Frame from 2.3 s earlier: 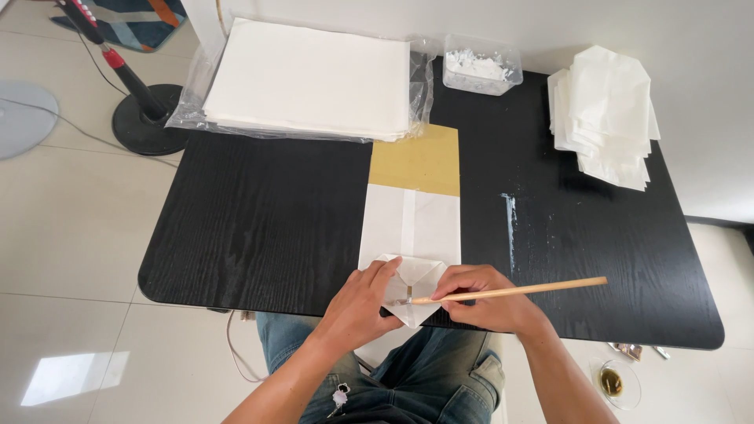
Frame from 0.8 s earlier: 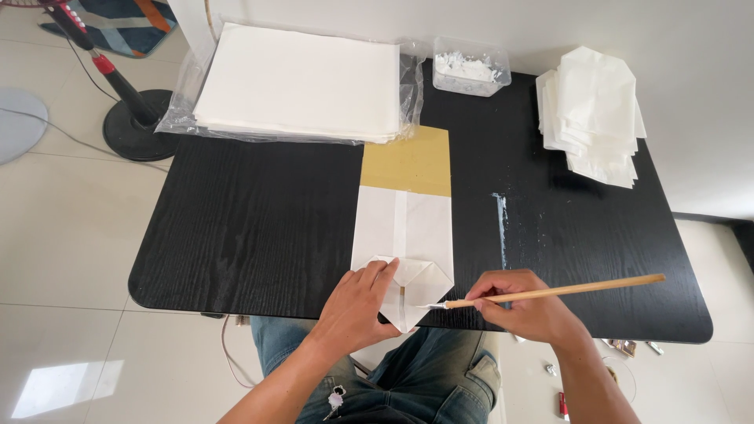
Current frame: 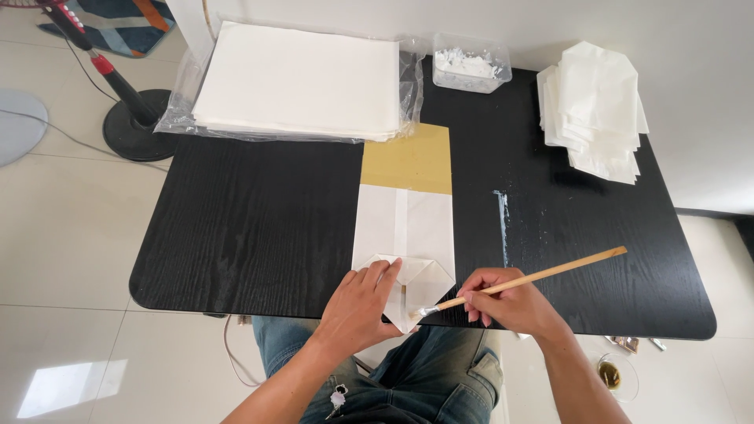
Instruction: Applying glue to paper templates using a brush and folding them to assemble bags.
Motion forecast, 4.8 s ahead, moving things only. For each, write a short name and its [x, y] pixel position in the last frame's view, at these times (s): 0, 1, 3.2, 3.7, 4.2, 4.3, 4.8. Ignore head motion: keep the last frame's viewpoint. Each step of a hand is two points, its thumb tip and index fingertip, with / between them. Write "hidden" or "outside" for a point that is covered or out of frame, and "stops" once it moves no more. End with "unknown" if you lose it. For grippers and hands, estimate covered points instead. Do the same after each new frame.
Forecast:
long wooden-handled glue brush: [521, 281] [549, 372] [491, 23] [504, 29] [563, 134] [558, 182] [532, 310]
right hand: [464, 296]/[459, 304] [469, 340]/[467, 347] [463, 36]/[461, 39] [470, 38]/[468, 41] [520, 124]/[518, 134] [511, 175]/[510, 183] [445, 314]/[439, 313]

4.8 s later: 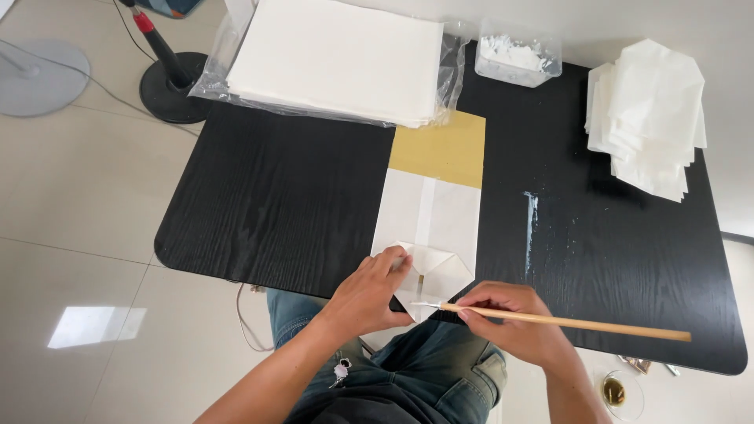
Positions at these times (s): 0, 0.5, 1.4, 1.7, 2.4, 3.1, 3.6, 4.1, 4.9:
long wooden-handled glue brush: [551, 320] [538, 318] [548, 328] [520, 321] [566, 317] [561, 283] [552, 291] [542, 290] [520, 283]
right hand: [460, 312]/[454, 310] [450, 317]/[444, 320] [452, 312]/[450, 315] [437, 308]/[434, 312] [477, 319]/[474, 324] [482, 294]/[482, 302] [477, 303]/[476, 308] [466, 307]/[467, 312] [447, 288]/[449, 297]

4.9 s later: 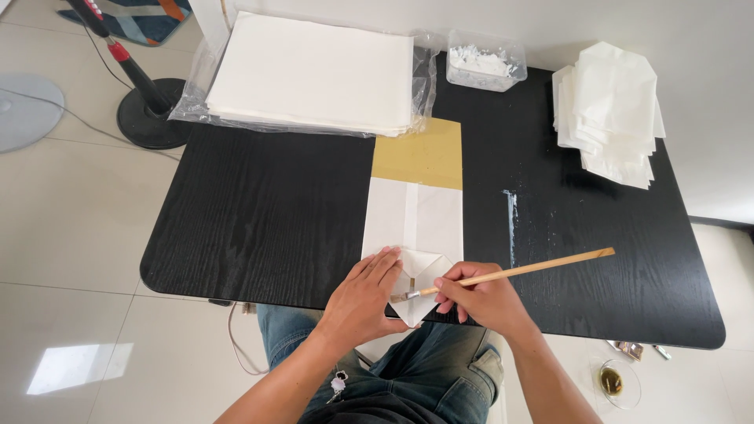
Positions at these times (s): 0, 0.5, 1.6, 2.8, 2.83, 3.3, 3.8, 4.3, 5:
long wooden-handled glue brush: [503, 274] [502, 289] [510, 297] [538, 314] [533, 314] [533, 321] [538, 323] [523, 333] [510, 334]
right hand: [434, 286]/[437, 295] [431, 289]/[430, 300] [441, 292]/[440, 305] [463, 307]/[460, 317] [457, 307]/[455, 317] [459, 312]/[456, 324] [467, 315]/[463, 326] [443, 316]/[438, 310] [434, 320]/[428, 317]

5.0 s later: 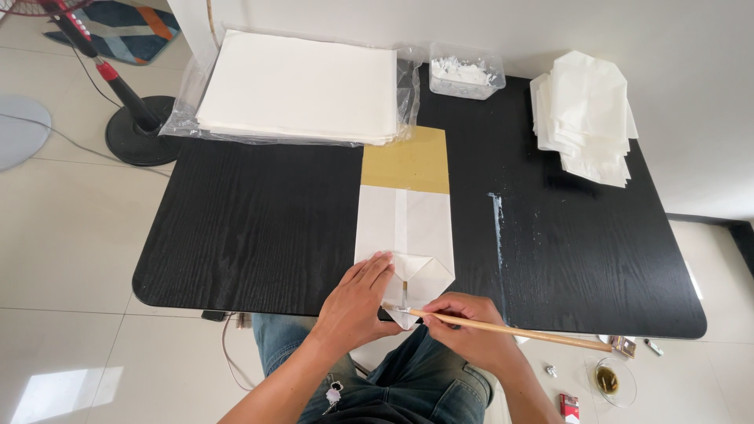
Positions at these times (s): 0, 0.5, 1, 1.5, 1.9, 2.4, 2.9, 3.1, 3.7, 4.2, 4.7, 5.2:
long wooden-handled glue brush: [500, 329] [530, 342] [496, 333] [488, 335] [489, 327] [486, 318] [527, 343] [515, 339] [515, 347] [520, 344] [514, 291] [508, 278]
right hand: [426, 320]/[420, 317] [451, 334]/[443, 336] [422, 318]/[414, 315] [415, 316]/[408, 314] [416, 314]/[411, 314] [417, 310]/[411, 310] [442, 335]/[436, 338] [433, 321]/[426, 321] [435, 336]/[429, 340] [437, 332]/[430, 332] [452, 313]/[451, 319] [448, 303]/[449, 310]

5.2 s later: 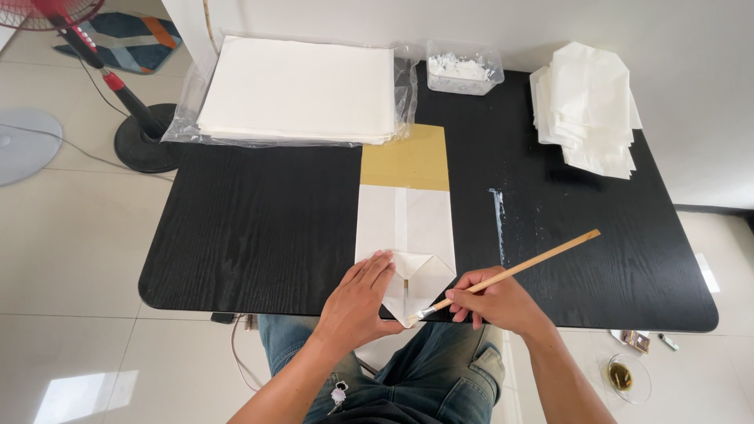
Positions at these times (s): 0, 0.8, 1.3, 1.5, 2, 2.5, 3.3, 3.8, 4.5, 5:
long wooden-handled glue brush: [508, 273] [520, 269] [519, 267] [540, 262] [484, 279] [502, 288] [501, 293] [529, 299] [526, 302] [545, 313]
right hand: [448, 300]/[450, 307] [458, 286]/[458, 298] [458, 285]/[458, 297] [471, 276]/[470, 290] [418, 286]/[418, 298] [438, 288]/[436, 300] [437, 292]/[436, 305] [456, 296]/[454, 308] [452, 299]/[450, 309] [470, 304]/[464, 316]

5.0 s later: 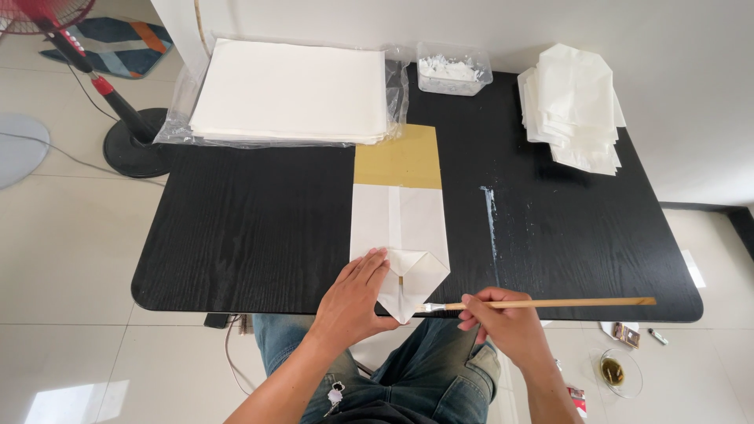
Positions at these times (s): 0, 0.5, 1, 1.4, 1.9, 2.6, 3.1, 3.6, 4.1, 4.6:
long wooden-handled glue brush: [535, 304] [531, 305] [530, 308] [529, 306] [496, 288] [484, 285] [544, 305] [535, 318] [551, 310] [552, 106]
right hand: [462, 298]/[457, 310] [459, 300]/[454, 310] [458, 303]/[453, 315] [455, 302]/[450, 311] [431, 288]/[431, 301] [420, 284]/[419, 299] [471, 294]/[465, 306] [463, 308]/[457, 320] [478, 300]/[471, 308] [506, 81]/[509, 93]

